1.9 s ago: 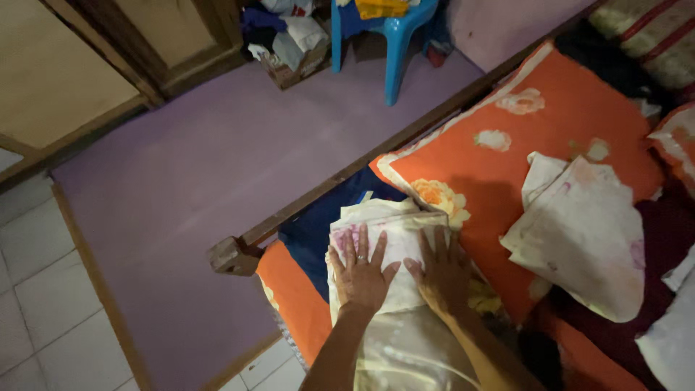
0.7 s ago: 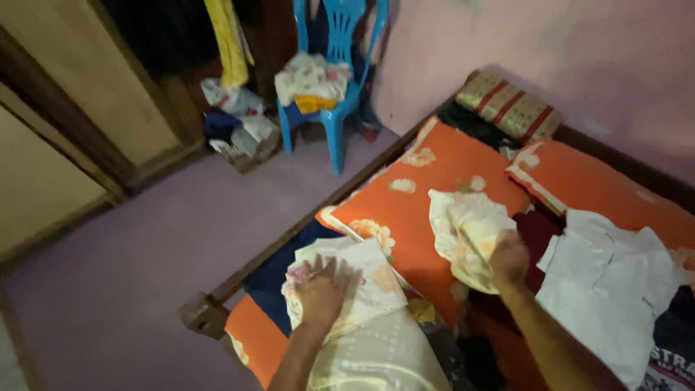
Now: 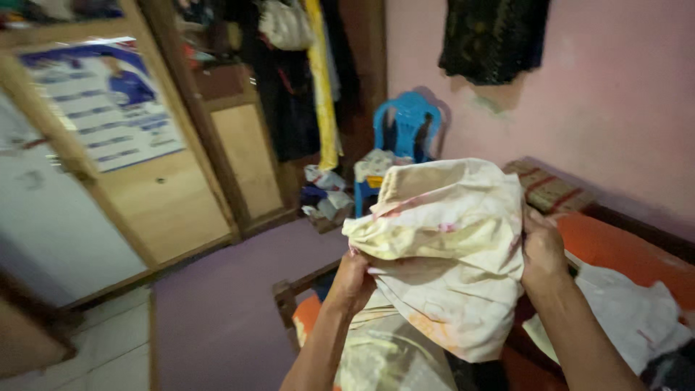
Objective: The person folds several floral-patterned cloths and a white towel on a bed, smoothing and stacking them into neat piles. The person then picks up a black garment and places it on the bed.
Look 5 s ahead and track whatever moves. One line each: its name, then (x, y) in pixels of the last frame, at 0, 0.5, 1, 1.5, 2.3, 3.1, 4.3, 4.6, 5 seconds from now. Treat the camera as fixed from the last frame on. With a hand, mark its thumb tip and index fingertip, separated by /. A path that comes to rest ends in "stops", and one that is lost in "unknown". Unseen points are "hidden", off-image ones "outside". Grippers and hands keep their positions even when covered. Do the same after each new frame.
cream floral cloth with gathered end: (445, 250) (377, 260) (272, 347) outside outside outside outside outside outside
left hand: (383, 251)/(389, 235) (316, 216)/(327, 202) (230, 273)/(242, 258) (122, 346)/(137, 336) (137, 330)/(156, 316) (95, 301)/(124, 297) (57, 342)/(154, 313) (95, 321)/(167, 325) (63, 376)/(106, 344)
right hand: (516, 208)/(499, 197) (459, 246)/(443, 245) (296, 287)/(287, 274) (152, 364)/(146, 310) (210, 334)/(211, 330) (161, 355)/(181, 322) (292, 297)/(248, 299) (251, 349)/(237, 352) (278, 278)/(265, 284)

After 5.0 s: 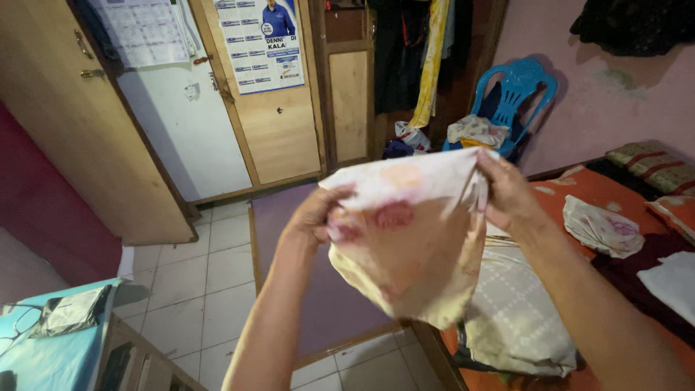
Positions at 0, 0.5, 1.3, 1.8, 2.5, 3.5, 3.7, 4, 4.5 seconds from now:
cream floral cloth with gathered end: (407, 234) (403, 221) (414, 230) (423, 225) (460, 233) (511, 216) (501, 257) (500, 264) (494, 272)
left hand: (346, 179)/(354, 174) (337, 175)/(348, 160) (344, 150)/(329, 128) (353, 157)/(346, 137) (379, 142)/(379, 137) (454, 223)/(449, 223) (442, 283)/(435, 284) (438, 300)/(433, 298) (464, 299)/(456, 298)
right hand: (481, 150)/(466, 155) (472, 172)/(468, 145) (501, 169)/(492, 140) (509, 160)/(501, 155) (554, 158)/(557, 167) (598, 268)/(597, 268) (576, 323)/(573, 327) (565, 344)/(565, 346) (561, 340)/(558, 344)

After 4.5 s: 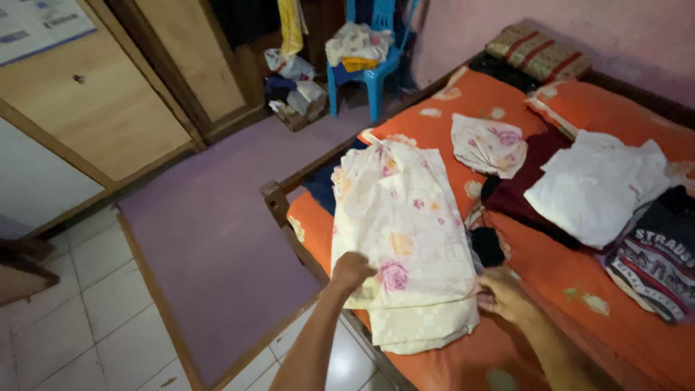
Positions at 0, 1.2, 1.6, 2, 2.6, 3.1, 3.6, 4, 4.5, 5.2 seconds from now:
cream floral cloth with gathered end: (400, 226) (380, 202) (366, 187) (385, 95) (436, 201) (417, 203) (409, 203) (418, 179) (424, 99) (423, 139)
left hand: (373, 273)/(365, 273) (392, 236)/(407, 224) (331, 197)/(333, 196) (300, 119)/(309, 106) (368, 227)/(367, 238) (349, 204)/(350, 215) (363, 213)/(341, 221) (378, 193)/(370, 194) (403, 157)/(375, 123) (372, 188)/(368, 167)
right hand: (477, 277)/(474, 279) (412, 198)/(420, 174) (408, 163)/(405, 161) (473, 69)/(483, 42) (513, 213)/(529, 195) (480, 161)/(491, 139) (467, 174)/(472, 165) (401, 212)/(401, 179) (451, 49)/(433, 50) (451, 146)/(427, 148)

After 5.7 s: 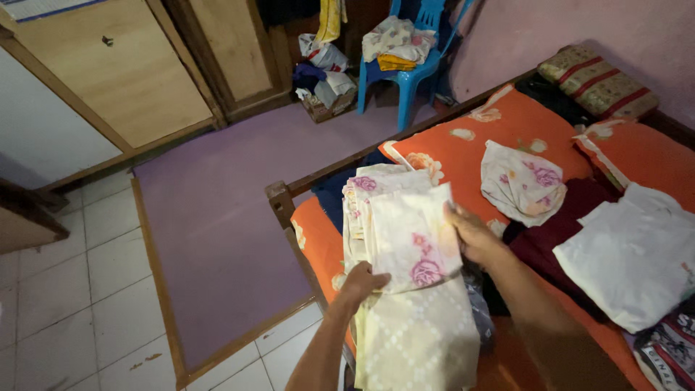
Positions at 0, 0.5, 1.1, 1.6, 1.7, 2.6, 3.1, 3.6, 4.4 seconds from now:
cream floral cloth with gathered end: (413, 239) (404, 226) (406, 237) (406, 233) (403, 227) (394, 193) (387, 184) (397, 188) (397, 188)
left hand: (389, 276)/(378, 279) (379, 268)/(376, 249) (373, 271)/(369, 255) (389, 242)/(378, 253) (389, 238)/(387, 245) (381, 200)/(360, 178) (394, 218)/(379, 185) (399, 226)/(384, 191) (397, 229)/(382, 192)
right hand: (442, 215)/(433, 214) (430, 208)/(423, 205) (440, 266)/(441, 259) (430, 238)/(431, 234) (424, 238)/(421, 233) (390, 249)/(391, 230) (396, 210)/(395, 200) (401, 225)/(406, 204) (520, 216)/(533, 201)

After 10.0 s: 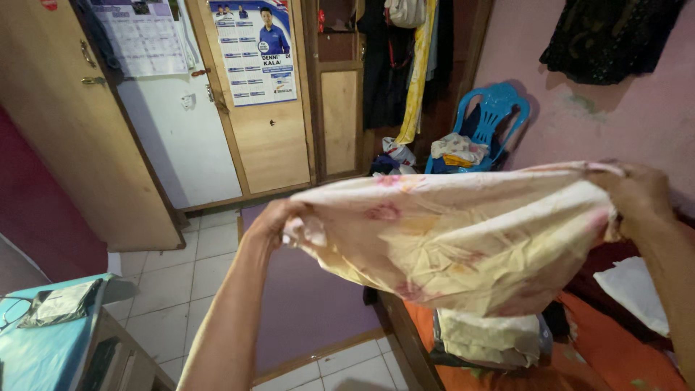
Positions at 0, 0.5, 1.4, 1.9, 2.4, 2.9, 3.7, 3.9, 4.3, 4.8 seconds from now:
cream floral pillowcase: (456, 237) (391, 260) (420, 280) (383, 260) (409, 264) (430, 267) (405, 263) (429, 260) (455, 271) (419, 253)
left hand: (308, 213)/(313, 209) (378, 166)/(385, 171) (387, 181)/(400, 188) (385, 162)/(414, 170) (396, 229)/(405, 224) (386, 212)/(401, 202) (408, 214)/(418, 225) (394, 210)/(388, 212) (388, 260)/(382, 259) (310, 195)/(316, 192)
right hand: (588, 174)/(591, 175) (443, 211)/(438, 196) (429, 197)/(425, 199) (431, 192)/(427, 194) (467, 163)/(463, 168) (516, 175)/(512, 180) (471, 152)/(451, 154) (472, 150)/(453, 155) (513, 134)/(496, 148) (561, 169)/(546, 173)

